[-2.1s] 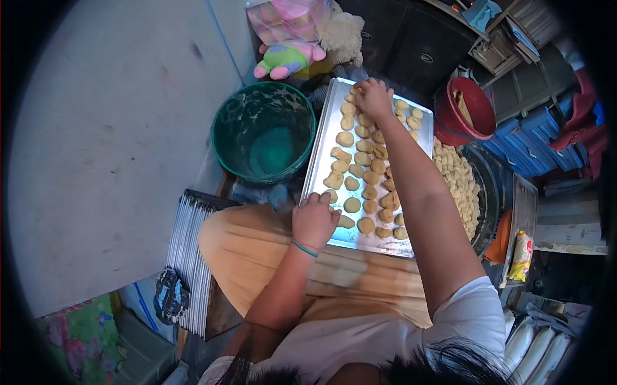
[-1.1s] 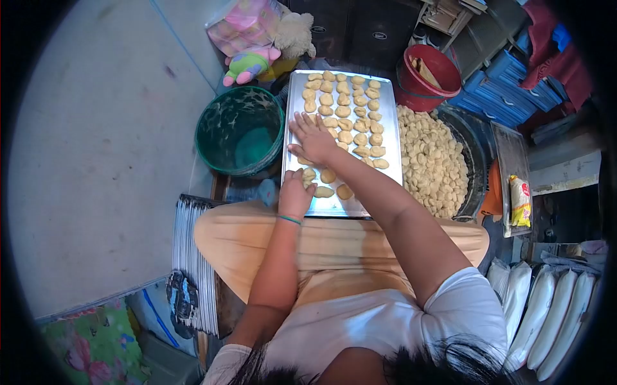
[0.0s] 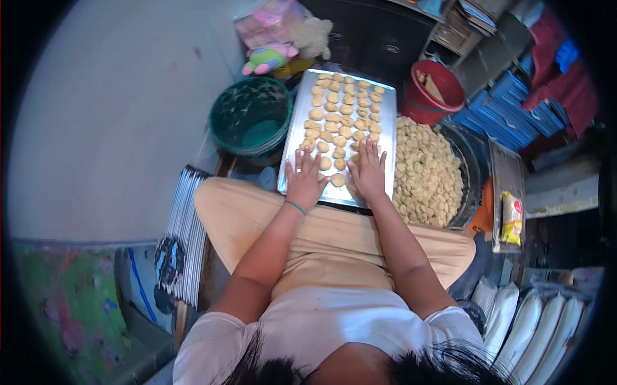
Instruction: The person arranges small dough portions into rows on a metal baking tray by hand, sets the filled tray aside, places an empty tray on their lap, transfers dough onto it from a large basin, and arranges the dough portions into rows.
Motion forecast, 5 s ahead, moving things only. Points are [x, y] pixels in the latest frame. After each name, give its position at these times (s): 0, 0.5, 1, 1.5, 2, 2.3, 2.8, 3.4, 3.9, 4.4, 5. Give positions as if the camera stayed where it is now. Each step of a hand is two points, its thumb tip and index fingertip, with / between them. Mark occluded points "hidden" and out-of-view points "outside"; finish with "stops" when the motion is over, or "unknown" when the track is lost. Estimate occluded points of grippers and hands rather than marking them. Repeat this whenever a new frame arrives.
stained metal baking tray: hidden hidden [208, 260] [194, 237] [267, 145] [316, 125] [339, 137] [339, 140] [340, 140] [342, 132] [342, 132]
handful of dough portions: hidden hidden hidden hidden hidden hidden hidden hidden hidden [412, 207] [436, 179]
left hand: [330, 179]/[317, 154] [199, 226]/[196, 225] [218, 241]/[209, 241] [173, 245]/[165, 252] [335, 168]/[325, 147] [239, 125]/[228, 125] [286, 152]/[281, 150] [286, 155]/[282, 151] [309, 147]/[303, 131] [404, 204]/[421, 181] [427, 179]/[436, 170]
right hand: [347, 163]/[363, 143] [275, 207]/[266, 195] [254, 252]/[240, 249] [245, 264]/[226, 231] [275, 216]/[270, 186] [388, 158]/[375, 136] [389, 152]/[398, 143] [392, 88]/[428, 67] [387, 125]/[403, 112] [410, 217]/[427, 198] [435, 185]/[439, 174]

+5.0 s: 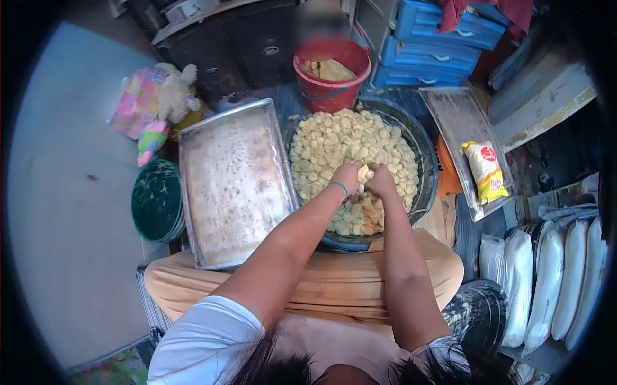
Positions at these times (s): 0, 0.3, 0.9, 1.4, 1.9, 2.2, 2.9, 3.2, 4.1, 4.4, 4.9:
handful of dough portions: [364, 175] [300, 156] [225, 207] stops
left hand: [352, 181]/[360, 165] [294, 170]/[288, 142] [195, 208]/[189, 186] [191, 142]/[191, 135] [204, 137]/[203, 128] [207, 136]/[206, 127] [225, 129]/[225, 122] [221, 129]/[225, 123] [197, 140]/[199, 129] [203, 137]/[201, 127] [192, 198]/[194, 186]
right hand: [365, 184]/[366, 167] [307, 174]/[302, 144] [228, 196]/[219, 176] [208, 146]/[212, 141] [217, 130]/[222, 121] [225, 126]/[228, 114] [232, 130]/[231, 119] [251, 120]/[251, 109] [236, 126]/[237, 111] [232, 125]/[235, 109] [217, 192]/[214, 177]

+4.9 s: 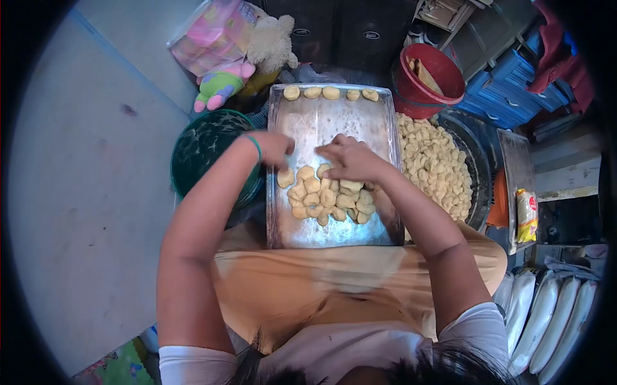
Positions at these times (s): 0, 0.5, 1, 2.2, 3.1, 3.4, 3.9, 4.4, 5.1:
left hand: [283, 172]/[286, 157] [292, 113]/[285, 107] [311, 117]/[318, 104] [332, 111]/[334, 96] [306, 116]/[311, 99] [298, 112]/[299, 98] [295, 125]/[297, 116] [296, 126]/[291, 111] [316, 123]/[315, 112]
right hand: [327, 175]/[322, 154] [310, 118]/[310, 103] [331, 117]/[333, 110] [367, 111]/[371, 98] [341, 112]/[338, 98] [333, 131]/[335, 107] [308, 136]/[304, 119] [328, 162]/[325, 149] [309, 167]/[306, 151]

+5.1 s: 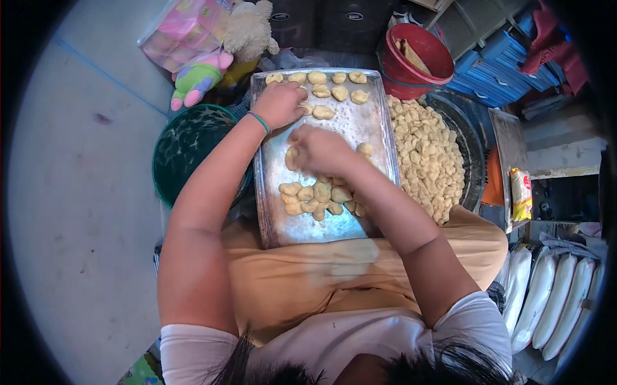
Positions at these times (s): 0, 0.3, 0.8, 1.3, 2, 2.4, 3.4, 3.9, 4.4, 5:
left hand: [304, 111]/[301, 100] [323, 116]/[322, 106] [337, 119]/[341, 113] [293, 190]/[295, 185] [278, 133]/[277, 126] [279, 131]/[282, 123] [325, 142]/[331, 131] [338, 152]/[343, 139] [323, 162]/[324, 156] [301, 143]/[303, 137]
right hand: [300, 159]/[295, 142] [335, 127]/[336, 111] [360, 115]/[364, 108] [322, 161]/[315, 151] [325, 131]/[324, 126] [308, 133]/[306, 117] [354, 151]/[356, 138] [357, 131]/[371, 121] [359, 96]/[371, 90] [359, 109]/[365, 97]

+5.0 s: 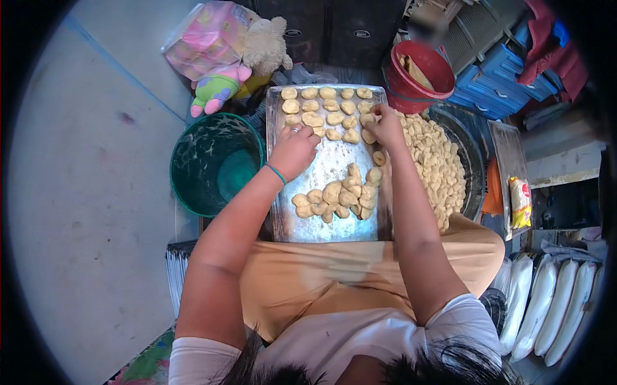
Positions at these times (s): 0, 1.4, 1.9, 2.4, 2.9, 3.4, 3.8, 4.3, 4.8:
left hand: [313, 152]/[314, 147] [292, 138]/[296, 134] [289, 132]/[290, 127] [292, 138]/[296, 122] [307, 188]/[310, 183] [294, 156]/[297, 145] [314, 157]/[312, 145] [330, 152]/[327, 135] [352, 153]/[358, 147]
right hand: [365, 122]/[370, 111] [358, 137]/[361, 126] [359, 129]/[361, 120] [325, 109]/[322, 106] [345, 184]/[342, 173] [326, 160]/[330, 148] [358, 155]/[367, 143] [369, 165]/[377, 151] [370, 154]/[373, 146]

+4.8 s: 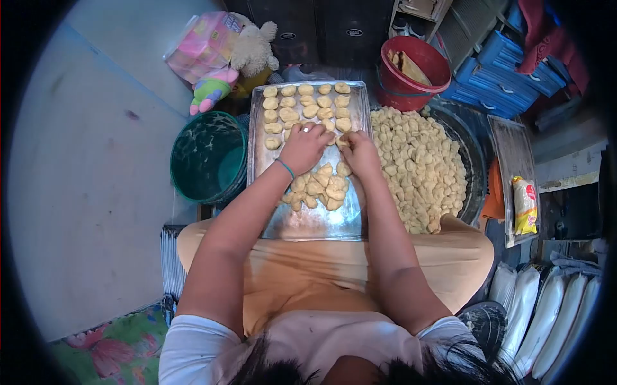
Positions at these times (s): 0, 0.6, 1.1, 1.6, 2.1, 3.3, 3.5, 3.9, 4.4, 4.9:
handful of dough portions: [319, 187] [319, 187] [319, 187] [319, 187] [319, 187] [319, 187] [319, 187] [311, 194] stops
left hand: [320, 144]/[326, 139] [273, 195]/[269, 184] [274, 156]/[268, 149] [283, 162]/[284, 151] [305, 160]/[306, 150] [320, 158]/[326, 149] [319, 156]/[326, 147] [285, 201]/[283, 190] [271, 168]/[266, 161] [291, 174]/[293, 166]
right hand: [341, 145]/[345, 138] [339, 155]/[338, 148] [285, 159]/[289, 149] [295, 175]/[296, 164] [315, 178]/[322, 163] [346, 158]/[342, 146] [350, 157]/[349, 149] [307, 187]/[302, 176] [314, 176]/[314, 165] [308, 200]/[305, 186]

